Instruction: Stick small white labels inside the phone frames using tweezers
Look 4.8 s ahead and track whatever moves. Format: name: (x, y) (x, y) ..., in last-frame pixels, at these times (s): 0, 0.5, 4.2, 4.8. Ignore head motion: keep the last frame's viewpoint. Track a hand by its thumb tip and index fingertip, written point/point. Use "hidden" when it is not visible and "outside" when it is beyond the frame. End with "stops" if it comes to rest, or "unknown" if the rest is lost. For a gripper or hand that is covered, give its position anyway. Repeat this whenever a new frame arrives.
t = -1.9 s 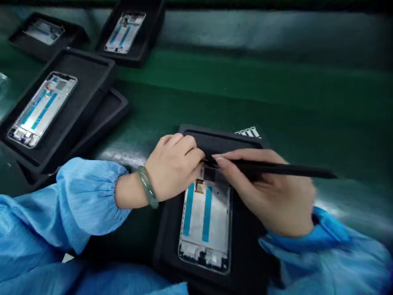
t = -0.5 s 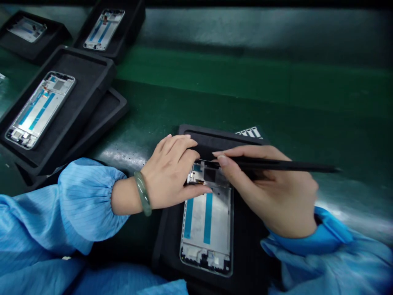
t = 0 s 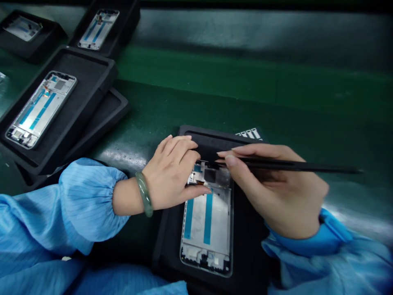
black tweezers: (286, 166) (285, 166) outside outside
left hand: (216, 189)/(201, 163) (215, 190)/(203, 157) outside/(220, 271) (319, 271)/(308, 231)
right hand: (224, 158)/(230, 150) (232, 155)/(233, 153) outside (361, 210)/(348, 202)

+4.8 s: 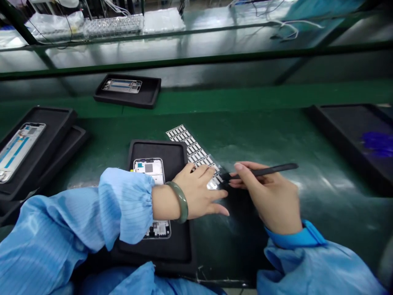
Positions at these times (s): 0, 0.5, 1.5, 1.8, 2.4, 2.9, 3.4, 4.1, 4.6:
black tweezers: (261, 172) (267, 172) hidden hidden (189, 173) (197, 164) (189, 176) (187, 175) (182, 174)
small white label: hidden hidden (164, 183) (166, 195) (165, 203) (156, 177) hidden hidden hidden
left hand: (231, 214)/(226, 191) (230, 215)/(224, 193) (167, 183)/(166, 172) (172, 193)/(164, 175) (163, 198)/(167, 182) (167, 182)/(162, 184) (155, 206)/(148, 199) (152, 207)/(149, 203) (152, 210)/(145, 201)

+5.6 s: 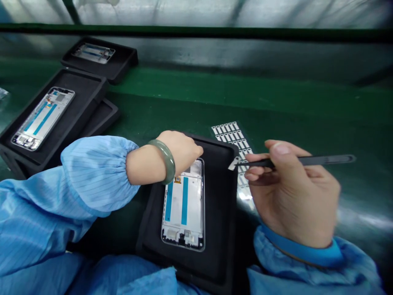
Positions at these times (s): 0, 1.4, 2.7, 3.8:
black tweezers: (295, 161) (227, 158) (226, 159) (226, 153)
small white label: (233, 164) (182, 163) (180, 161) hidden
left hand: (182, 155)/(186, 157) (178, 180)/(174, 172) (177, 179)/(181, 169) (178, 180)/(184, 167)
right hand: (268, 144)/(265, 143) (200, 154)/(204, 150) (195, 154)/(198, 153) (192, 150)/(192, 149)

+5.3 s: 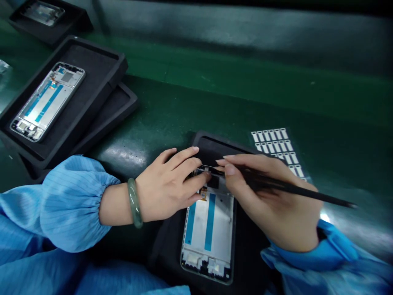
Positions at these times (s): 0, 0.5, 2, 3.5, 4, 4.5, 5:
black tweezers: (279, 186) (280, 186) (278, 171) hidden (241, 189) (277, 239) outside
black tray with phone frame: (60, 100) (60, 100) (60, 100) (69, 101) (129, 113) (201, 219) (211, 227)
left hand: (201, 191)/(207, 174) (204, 191)/(209, 174) (201, 189)/(208, 174) (86, 132)/(73, 125) (141, 166)/(134, 168) outside/(236, 255) outside/(265, 253)
right hand: (225, 165)/(223, 159) (222, 167)/(222, 159) (224, 161)/(226, 144) unknown

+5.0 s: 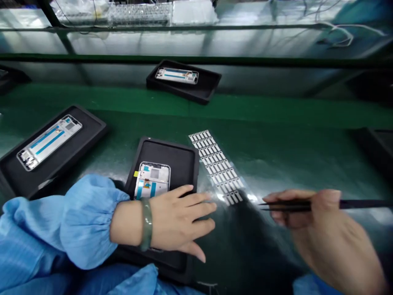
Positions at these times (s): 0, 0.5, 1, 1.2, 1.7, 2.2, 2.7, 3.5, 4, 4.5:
black tweezers: (325, 205) (290, 198) (317, 207) (292, 197) (249, 179) (194, 154) (195, 161) (195, 161) (198, 152) (194, 154)
small white label: hidden hidden (247, 199) (218, 196) (193, 185) (163, 160) (161, 168) (160, 166) hidden hidden
left hand: (210, 263)/(212, 222) (246, 239)/(240, 208) (250, 220)/(241, 205) (220, 199)/(216, 205) (182, 195)/(178, 187) (158, 200)/(156, 174) (160, 200)/(157, 175) (160, 201)/(162, 173) stops
right hand: (302, 186)/(278, 197) (249, 188)/(256, 185) (274, 186)/(278, 175) (241, 183)/(249, 167) (212, 175)/(214, 170) (174, 154)/(180, 154) (169, 159)/(176, 165) (167, 161)/(175, 164) (172, 152)/(178, 150) (166, 155)/(174, 156)

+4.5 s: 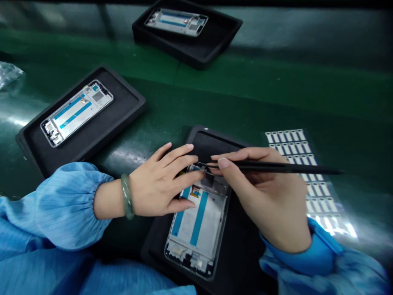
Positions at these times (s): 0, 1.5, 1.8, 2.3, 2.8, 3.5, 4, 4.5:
black tweezers: (273, 167) (272, 170) (270, 169) (266, 167) (268, 170) (269, 166) (264, 162) (251, 161)
left hand: (196, 207)/(203, 174) (195, 202)/(204, 169) (195, 201)/(203, 168) (195, 199)/(202, 167) (195, 200)/(202, 167) stops
right hand: (218, 157)/(227, 158) (218, 158)/(225, 158) (216, 159)/(222, 157) (215, 158)/(221, 156) (215, 160)/(221, 157) (213, 158)/(220, 155) (211, 158)/(217, 155) (211, 158)/(211, 156)

